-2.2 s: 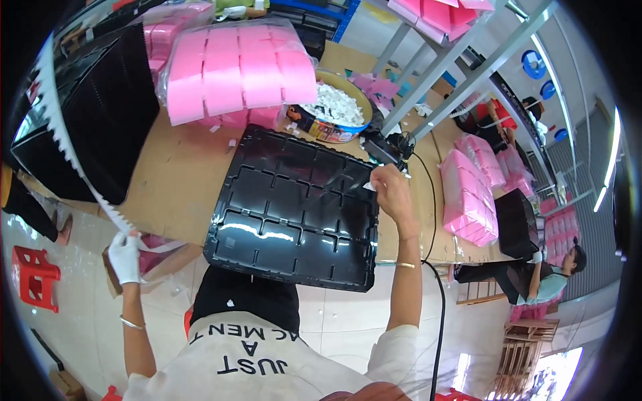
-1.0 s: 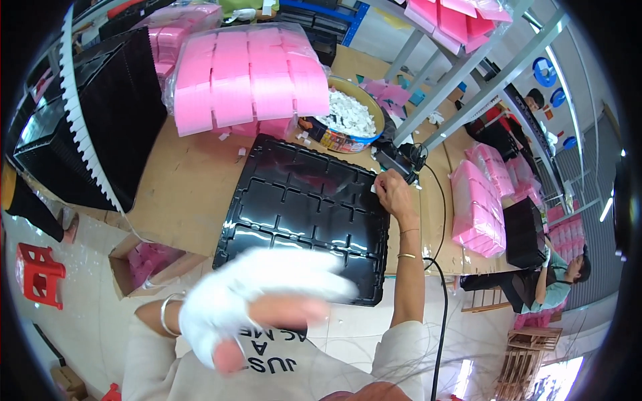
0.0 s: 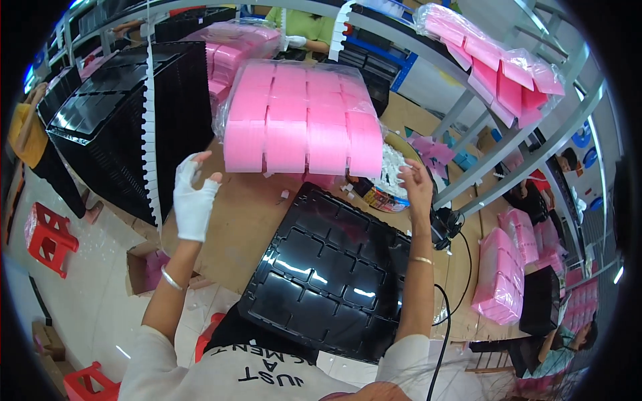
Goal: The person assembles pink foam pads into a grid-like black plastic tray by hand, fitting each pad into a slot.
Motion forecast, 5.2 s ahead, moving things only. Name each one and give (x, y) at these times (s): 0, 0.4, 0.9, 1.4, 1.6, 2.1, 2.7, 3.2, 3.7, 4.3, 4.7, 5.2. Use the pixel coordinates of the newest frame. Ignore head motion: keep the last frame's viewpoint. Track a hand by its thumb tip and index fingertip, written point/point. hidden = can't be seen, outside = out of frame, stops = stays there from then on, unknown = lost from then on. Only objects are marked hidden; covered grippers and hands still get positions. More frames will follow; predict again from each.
pink slotted foam sheet: (301, 115) (312, 113) (308, 113) (307, 114) (314, 117) (347, 210) (342, 280) (313, 292) (312, 289) (307, 290) (326, 300) (337, 282)
left hand: (220, 177)/(214, 156) (238, 156)/(235, 142) (229, 134)/(236, 123) (254, 163)/(244, 108) (274, 175)/(260, 111) (266, 205)/(282, 196) (263, 280)/(274, 283) (257, 270)/(269, 257) (296, 223)/(287, 203) (308, 231)/(317, 209) (322, 239)/(321, 226) (332, 211)/(328, 207)
right hand: (406, 173)/(410, 164) (382, 166)/(384, 156) (393, 131)/(393, 129) (401, 110)/(391, 109) (404, 112)/(395, 109) (441, 258)/(431, 254) (388, 341)/(389, 339) (391, 299)/(397, 295) (365, 305)/(375, 292) (374, 289)/(382, 280) (402, 280)/(408, 278) (410, 252)/(414, 250)

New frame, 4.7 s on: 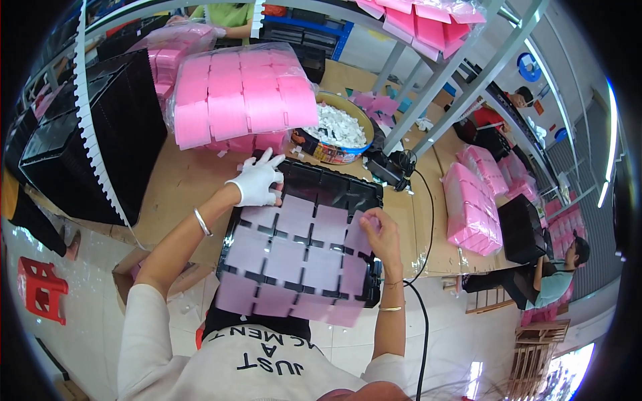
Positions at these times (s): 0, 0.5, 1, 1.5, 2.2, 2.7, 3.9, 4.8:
black plastic grid tray: (303, 231) (303, 231) (303, 231) (303, 231) (302, 230) (301, 228) (264, 148) (67, 104)
pink slotted foam sheet: (296, 258) (303, 239) (306, 231) (306, 230) (302, 230) (301, 228) (275, 156) hidden
left hand: (276, 200)/(273, 189) (280, 173)/(275, 170) (284, 165)/(282, 163) (293, 209)/(288, 176) (268, 171)/(245, 154) (249, 183)/(227, 161) (164, 260)/(156, 238) (51, 142)/(30, 142)
right hand: (361, 220)/(367, 217) (363, 194)/(368, 191) (364, 187)/(370, 181) (344, 215)/(359, 196) (367, 196)/(381, 191) (374, 221)/(392, 210) (416, 368)/(469, 273) outside

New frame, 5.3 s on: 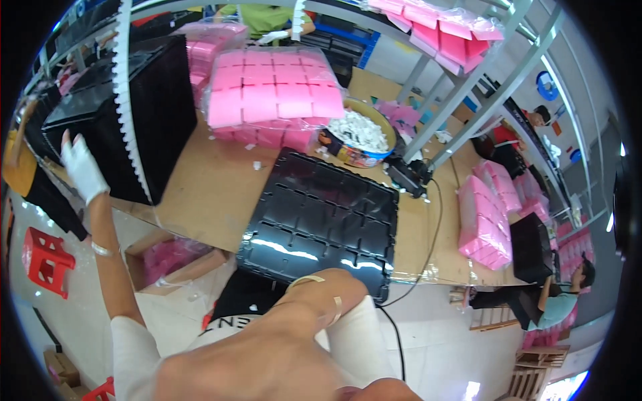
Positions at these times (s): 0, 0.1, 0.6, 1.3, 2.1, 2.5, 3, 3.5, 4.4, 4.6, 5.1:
long white strip of adhesive tabs: (122, 105) (122, 105) (145, 129) (169, 154) (193, 141) (174, 154) (162, 160) (174, 139) (190, 187) (191, 193) (194, 192)
small white adhesive tab: hidden hidden hidden (231, 240) (296, 163) (295, 165) (276, 191) (296, 168) (286, 164) (285, 169) (281, 186)
left hand: (72, 139)/(64, 132) (87, 170)/(86, 158) (184, 220)/(185, 206) (226, 228)/(227, 229) (220, 246)/(214, 252) (231, 242)/(229, 243) (235, 240)/(234, 235) (240, 241)/(240, 241) (236, 240)/(232, 241) (230, 238)/(226, 239) (227, 230)/(224, 231)
right hand: (227, 365)/(175, 358) (193, 388)/(162, 385) (212, 252)/(203, 246) (233, 234)/(237, 231) (302, 158)/(302, 156) (299, 160)/(300, 158) (283, 189)/(284, 188) (303, 162)/(302, 163) (287, 160)/(292, 155) (282, 158)/(284, 156) (280, 155)/(283, 155)

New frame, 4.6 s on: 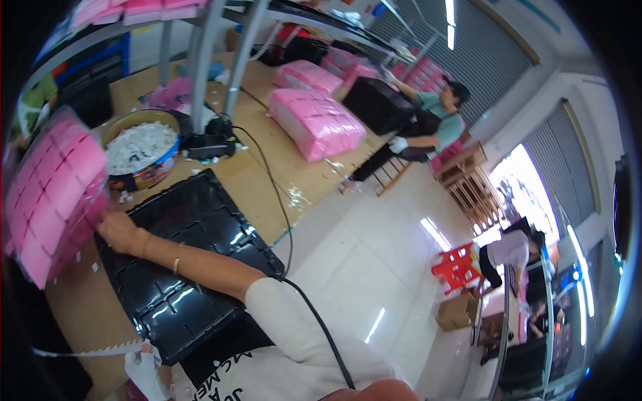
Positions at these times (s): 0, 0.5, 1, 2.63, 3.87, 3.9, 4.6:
long white strip of adhesive tabs: (90, 353) (88, 347) hidden (81, 340) (84, 343) (84, 342) (76, 357)
small white adhesive tab: (115, 246) (123, 268) (136, 295) hidden hidden hidden hidden
small white adhesive tab: hidden hidden hidden hidden (189, 360) (191, 359) (252, 279)
left hand: (143, 343)/(143, 345) (136, 338)/(135, 341) (142, 342)/(140, 339) (160, 367)/(159, 364) (178, 353)/(174, 349) (180, 353)/(177, 348) (176, 359)/(177, 356)
right hand: (107, 238)/(106, 234) (103, 238)/(105, 234) (138, 285)/(136, 283) (169, 327)/(170, 324) (192, 355)/(190, 347) (193, 353)/(190, 345) (254, 272)/(254, 271)

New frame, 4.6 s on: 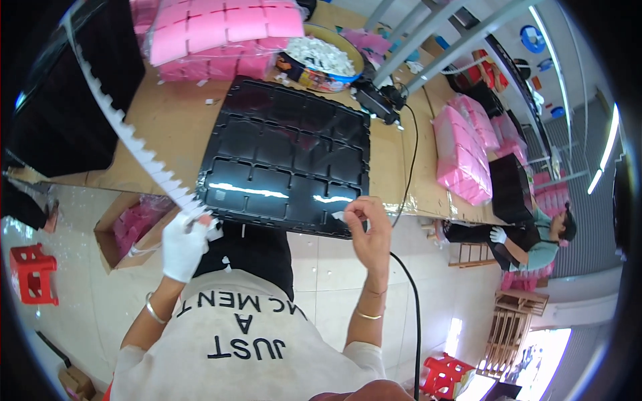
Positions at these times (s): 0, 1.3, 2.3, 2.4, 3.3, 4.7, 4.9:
long white strip of adhesive tabs: (122, 130) (137, 156) (152, 103) (150, 99) (53, 144) (62, 68) (62, 68)
small white adhesive tab: hidden hidden hidden hidden (355, 127) (331, 42) hidden
left hand: (207, 215)/(208, 215) (225, 215)/(225, 215) (256, 211)/(256, 202) (256, 210)/(254, 202) (114, 192)/(115, 196) (164, 70)/(159, 48) (146, 65)/(146, 50)
right hand: (345, 213)/(347, 211) (348, 215)/(349, 212) (265, 215)/(270, 210) (264, 211)/(269, 206) (361, 122)/(361, 122) (322, 45)/(330, 31) (287, 35)/(290, 26)

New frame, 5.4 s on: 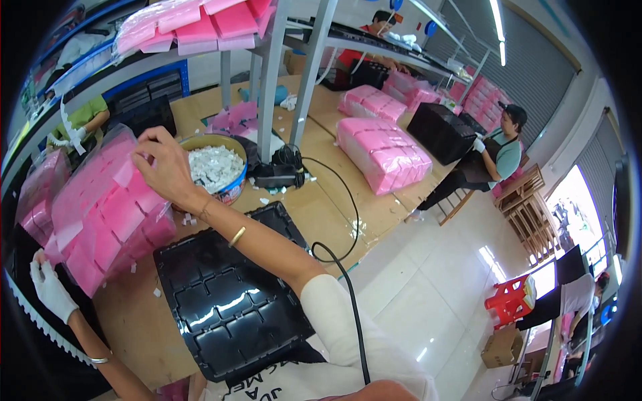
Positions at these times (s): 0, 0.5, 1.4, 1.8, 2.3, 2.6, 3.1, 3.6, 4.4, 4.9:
pink slotted foam sheet: (100, 200) (169, 262) (239, 295) (241, 293) (242, 288) (247, 288) (241, 289) (239, 292) hidden hidden
left hand: (44, 260)/(41, 253) (144, 332)/(143, 317) (218, 344)/(223, 334) (207, 313)/(197, 298) (200, 279)/(176, 262) (184, 260)/(160, 253) (185, 300)/(148, 290) (245, 364)/(211, 332) unknown
right hand: (138, 161)/(140, 159) (243, 238)/(240, 232) (332, 297)/(327, 294) (285, 288)/(279, 267) (260, 226)/(270, 207) (269, 216)/(284, 197) (299, 260)/(310, 229) (327, 285)/(325, 256) (223, 359)/(200, 356) (159, 312)/(150, 312)

